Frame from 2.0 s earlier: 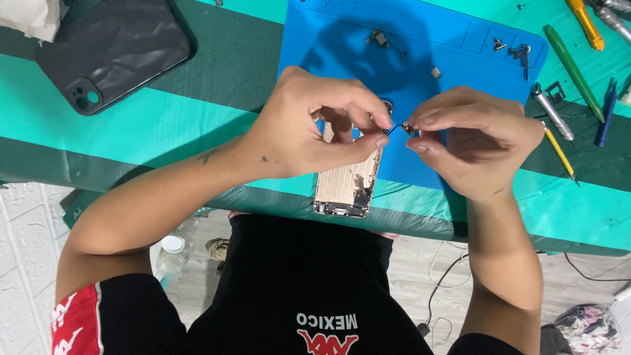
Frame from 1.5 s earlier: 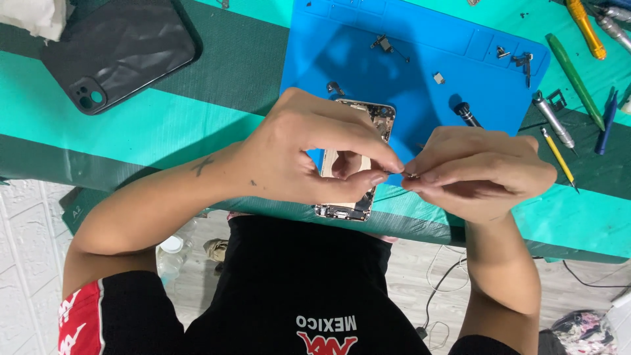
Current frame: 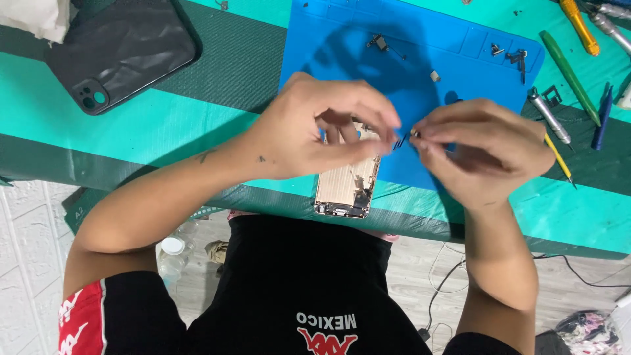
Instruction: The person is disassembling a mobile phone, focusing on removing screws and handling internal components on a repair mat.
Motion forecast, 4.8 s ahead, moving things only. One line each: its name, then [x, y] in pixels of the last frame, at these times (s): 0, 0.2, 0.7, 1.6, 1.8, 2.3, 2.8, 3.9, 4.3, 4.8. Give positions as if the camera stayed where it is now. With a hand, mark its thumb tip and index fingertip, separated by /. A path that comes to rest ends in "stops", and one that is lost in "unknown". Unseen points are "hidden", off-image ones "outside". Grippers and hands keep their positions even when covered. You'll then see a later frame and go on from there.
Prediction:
gold phone housing: [350, 166] [350, 166] [350, 166] [357, 170] [364, 173] [362, 175] [360, 179] stops
small flex cable with gold connector: [408, 137] [418, 115] [432, 102] [416, 104] [415, 115] [390, 131] [388, 138] [385, 142] [386, 142] [390, 147]
left hand: [387, 147]/[396, 125] [374, 127]/[375, 119] [378, 127]/[376, 125] [357, 106]/[363, 105] [370, 105]/[385, 105] [371, 116]/[392, 118] [374, 129]/[402, 123] [380, 147]/[407, 123] [378, 143]/[409, 122] [382, 149]/[398, 129]
right hand: [414, 139]/[425, 134] [423, 114]/[435, 112] [438, 97]/[442, 100] [432, 97]/[425, 110] [426, 112]/[422, 128] [399, 129]/[396, 135] [398, 137]/[388, 141] [400, 147]/[398, 149] [398, 147]/[396, 152] [397, 152]/[403, 146]

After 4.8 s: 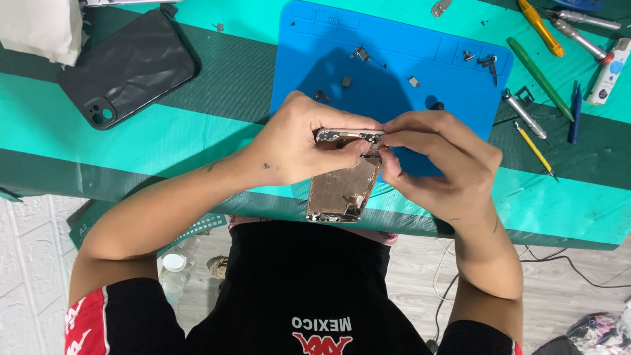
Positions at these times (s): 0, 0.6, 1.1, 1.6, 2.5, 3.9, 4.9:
left hand: [368, 148]/[381, 129] [366, 152]/[380, 131] [367, 151]/[380, 131] [368, 155]/[384, 131] [369, 155]/[386, 128] [362, 146]/[379, 141] [365, 144]/[382, 142]

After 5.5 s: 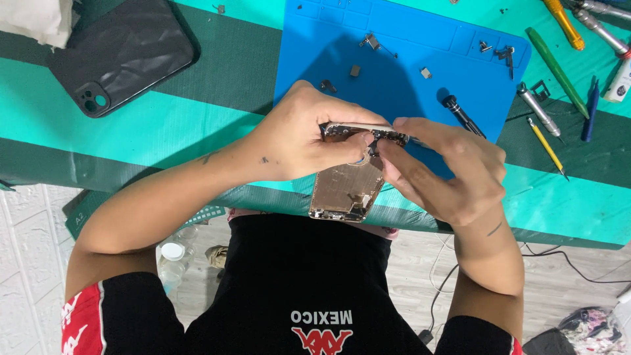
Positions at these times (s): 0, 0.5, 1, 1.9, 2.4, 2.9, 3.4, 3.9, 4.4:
gold phone housing: [352, 174] [351, 172] [350, 168] [342, 137] [280, 106] [306, 121] [331, 143] [341, 155] [342, 162]
small flex cable with gold connector: [377, 140] [377, 140] [378, 132] [436, 91] [442, 90] stops
small square camera module: [355, 71] [355, 71] [355, 71] [355, 71] [355, 71] [378, 83] [404, 98] [374, 105] [368, 112]
left hand: [374, 140]/[389, 126] [373, 140]/[390, 127] [374, 130]/[390, 137] [364, 85]/[377, 77] [296, 16]/[313, 16] [313, 47]/[337, 47] [341, 80]/[357, 79] [355, 105]/[376, 100] [356, 110]/[378, 101]
right hand: [383, 163]/[379, 147] [380, 163]/[379, 145] [383, 133]/[389, 130] [450, 91]/[454, 83] [478, 74]/[484, 59] [360, 87]/[356, 72] [402, 97]/[401, 91] [380, 119]/[379, 111] [381, 117]/[378, 118]

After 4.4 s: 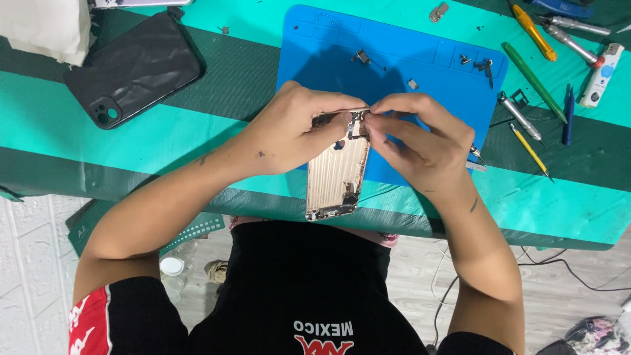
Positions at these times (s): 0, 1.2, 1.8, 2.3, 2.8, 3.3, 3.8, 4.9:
gold phone housing: [337, 165] [337, 160] [343, 180] [343, 177] [342, 176] [343, 178] [345, 174] [341, 170]
small silver metal bracket: [413, 84] hidden [394, 119] [394, 126] [389, 131] [375, 127] [363, 123] [370, 135]
left hand: [349, 117]/[370, 109] [366, 118]/[375, 114] [361, 128]/[391, 124] [360, 124]/[388, 120] [359, 121]/[388, 115] [359, 125]/[387, 120] [356, 122]/[385, 108] [367, 142]/[385, 135]
right hand: [372, 122]/[369, 123] [415, 80]/[418, 80] [402, 116]/[404, 112] [391, 138]/[416, 120] [393, 136]/[399, 125] [384, 138]/[382, 135] [372, 131]/[371, 126] [381, 146]/[387, 137]

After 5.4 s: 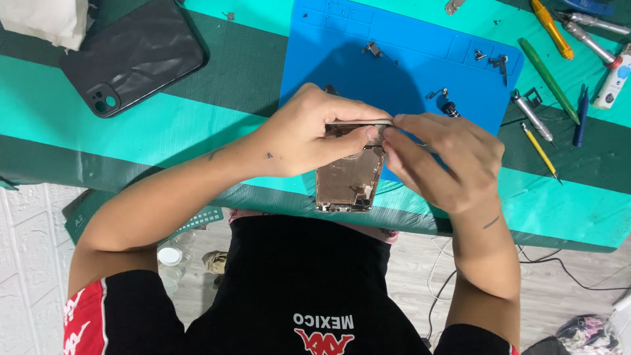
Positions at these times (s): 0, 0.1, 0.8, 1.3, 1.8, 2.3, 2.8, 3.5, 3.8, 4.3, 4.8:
gold phone housing: [350, 169] [350, 167] [352, 201] [356, 161] [358, 166] stops
small silver metal bracket: [381, 130] [378, 128] [385, 145] [381, 119] hidden hidden hidden hidden hidden hidden hidden
black precision screwdriver: [453, 112] [453, 112] [453, 112] [453, 112] [478, 119] [612, 49] [574, 24] [538, 47] [527, 42] [512, 41] [609, 29]
left hand: [375, 134]/[397, 120] [373, 134]/[397, 122] [386, 157]/[406, 147] [381, 128]/[395, 115] [377, 130]/[391, 107] [369, 101]/[377, 83] [317, 31]/[320, 16] [333, 5]/[330, 18] outside/[320, 12] outside [402, 97]/[402, 100]
right hand: [384, 145]/[387, 134] [384, 139]/[385, 133] [396, 165]/[407, 146] [492, 76]/[490, 67] [448, 136]/[461, 127] [587, 65]/[571, 77] [518, 76]/[540, 73] [479, 94]/[490, 89] [472, 88]/[481, 83] [471, 85]/[481, 79] [516, 105]/[511, 89]

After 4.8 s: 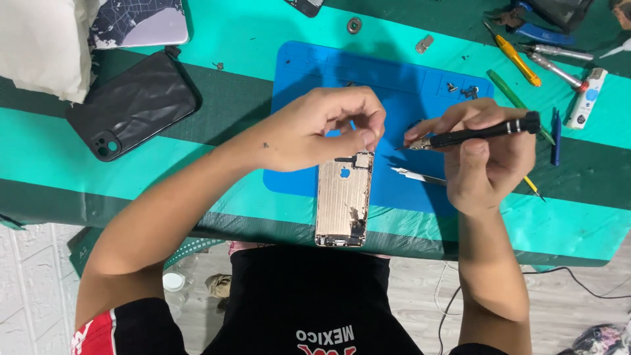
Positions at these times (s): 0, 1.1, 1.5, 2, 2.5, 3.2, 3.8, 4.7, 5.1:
black precision screwdriver: [471, 134] [469, 171] [469, 186] [478, 199] [470, 196] [463, 194] [454, 188] [443, 190] [435, 172]
left hand: [374, 136]/[373, 138] [370, 154]/[362, 146] [378, 162]/[358, 149] [383, 164]/[355, 141] [381, 163]/[356, 141] [380, 163]/[362, 132] [380, 154]/[355, 126] [381, 149]/[373, 113] [360, 148]/[359, 149]
right hand: [476, 141]/[472, 125] [466, 146]/[467, 130] [464, 155]/[467, 142] [465, 175]/[476, 156] [460, 176]/[472, 157] [452, 176]/[472, 157] [423, 166]/[457, 160] [431, 157]/[483, 151] [427, 164]/[443, 152]

